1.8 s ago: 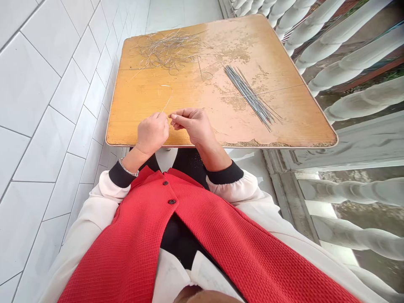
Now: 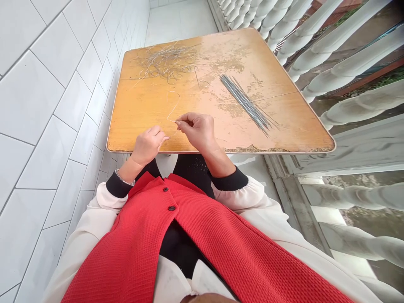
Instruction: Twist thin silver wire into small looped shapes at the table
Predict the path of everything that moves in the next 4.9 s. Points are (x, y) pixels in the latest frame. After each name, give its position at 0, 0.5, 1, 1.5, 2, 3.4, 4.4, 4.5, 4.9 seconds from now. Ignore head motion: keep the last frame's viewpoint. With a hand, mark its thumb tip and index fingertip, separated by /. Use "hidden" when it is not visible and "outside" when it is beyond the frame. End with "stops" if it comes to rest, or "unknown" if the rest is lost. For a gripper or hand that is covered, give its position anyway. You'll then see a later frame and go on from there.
left hand: (167, 135)/(162, 140) (158, 118)/(157, 112) (165, 112)/(166, 117) (166, 119)/(167, 122) (169, 118)/(171, 124) (170, 113)/(169, 117) (172, 133)/(171, 135) (172, 133)/(170, 135) (168, 128)/(166, 130)
right hand: (177, 122)/(176, 126) (175, 127)/(172, 131) (167, 114)/(169, 116) (169, 115)/(169, 123) (173, 112)/(171, 123) (173, 110)/(169, 112) (170, 113)/(167, 117) (171, 112)/(168, 116) (177, 132)/(174, 132)

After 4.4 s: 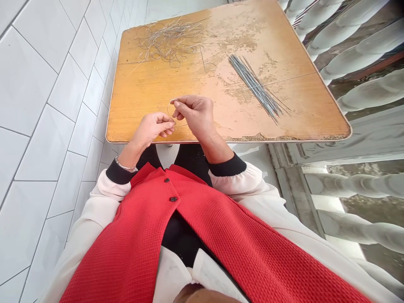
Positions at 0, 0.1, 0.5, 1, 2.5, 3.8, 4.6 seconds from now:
thin silver wire: (169, 111) (169, 110) (170, 107) (169, 107) (164, 106) (164, 109) (161, 107)
left hand: (174, 123)/(172, 124) (173, 122)/(172, 124) (170, 117)/(167, 119) (175, 109)/(167, 116) (168, 111)/(167, 108) (173, 112)/(172, 117) (167, 113)/(165, 118)
right hand: (171, 100)/(168, 105) (172, 100)/(169, 104) (179, 121)/(176, 122) (178, 118)/(175, 122) (172, 115)/(170, 124) (177, 108)/(175, 117) (165, 112)/(169, 121)

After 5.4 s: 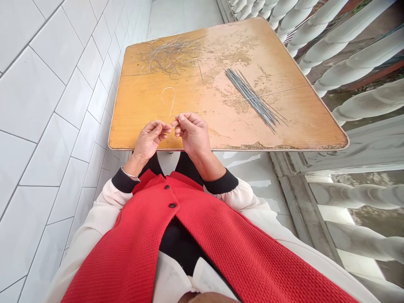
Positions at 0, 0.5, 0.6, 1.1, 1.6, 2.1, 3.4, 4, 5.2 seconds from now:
thin silver wire: (171, 113) (171, 111) (171, 112) (169, 116) (173, 112) (167, 118) (165, 120) (167, 117) (163, 120)
left hand: (163, 123)/(163, 126) (164, 129)/(164, 130) (166, 131)/(165, 132) (170, 133)/(169, 136) (171, 132)/(170, 134) (156, 107)/(160, 111) (170, 111)/(165, 117) (171, 108)/(168, 115) (162, 120)/(162, 114)
right hand: (176, 113)/(178, 121) (175, 111)/(178, 119) (175, 111)/(178, 120) (175, 112)/(178, 121) (177, 111)/(180, 118) (172, 117)/(176, 124) (164, 126)/(166, 127) (165, 120)/(168, 127) (167, 127)/(167, 128)

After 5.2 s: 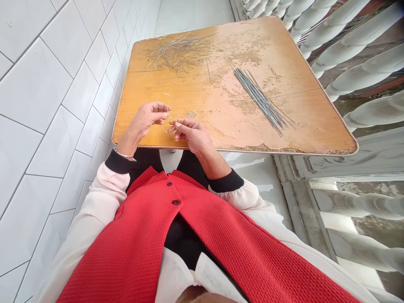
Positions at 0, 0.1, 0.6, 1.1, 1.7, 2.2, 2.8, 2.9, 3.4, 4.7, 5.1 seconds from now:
thin silver wire: (168, 118) (168, 119) (169, 120) (168, 120) (171, 121) (173, 121) (179, 117) (177, 119) (173, 121) stops
left hand: (166, 117)/(167, 111) (168, 118)/(168, 112) (169, 118)/(169, 115) (169, 117)/(170, 115) (171, 123)/(173, 117) (172, 125)/(175, 111) (167, 125)/(166, 128) (167, 123)/(166, 126) (168, 120)/(168, 122) (170, 119)/(170, 127) (167, 120)/(168, 125)
right hand: (172, 124)/(171, 126) (171, 123)/(171, 127) (171, 122)/(171, 127) (172, 122)/(171, 126) (169, 122)/(174, 124) (171, 120)/(174, 122) (179, 112)/(183, 116) (177, 115)/(181, 118) (173, 118)/(178, 121) (170, 116)/(177, 123) (172, 121)/(174, 119)

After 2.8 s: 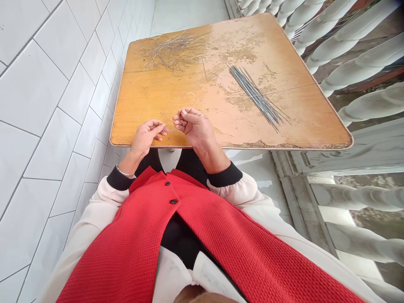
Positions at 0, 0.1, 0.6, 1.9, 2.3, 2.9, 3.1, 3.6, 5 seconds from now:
thin silver wire: (176, 116) (174, 118) (170, 120) (170, 121) (170, 122) (170, 123) (171, 121) (170, 122) (170, 126)
left hand: (164, 125)/(164, 127) (164, 123)/(163, 125) (165, 120)/(165, 122) (167, 118)/(168, 126) (164, 120)/(165, 125) (164, 121)/(163, 126) (165, 121)/(166, 125) (163, 108)/(164, 117) (168, 113)/(164, 118)
right hand: (176, 112)/(180, 115) (174, 114)/(178, 117) (170, 118)/(175, 120) (167, 115)/(174, 122) (169, 120)/(171, 119) (171, 120)/(171, 115) (171, 120)/(170, 116) (167, 126)/(173, 127) (166, 129)/(171, 131)

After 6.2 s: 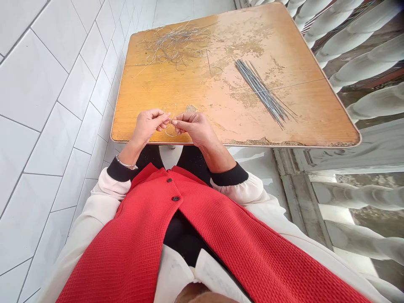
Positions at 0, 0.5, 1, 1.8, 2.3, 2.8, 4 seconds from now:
left hand: (173, 112)/(167, 122) (167, 117)/(168, 121) (168, 123)/(167, 126) (169, 123)/(170, 125) (172, 120)/(170, 125) (168, 110)/(165, 114) (165, 113)/(164, 115)
right hand: (168, 123)/(172, 125) (167, 122)/(171, 119) (174, 112)/(173, 119) (174, 112)/(176, 118) (170, 116)/(171, 119) (167, 117)/(171, 122) (168, 121)/(170, 123)

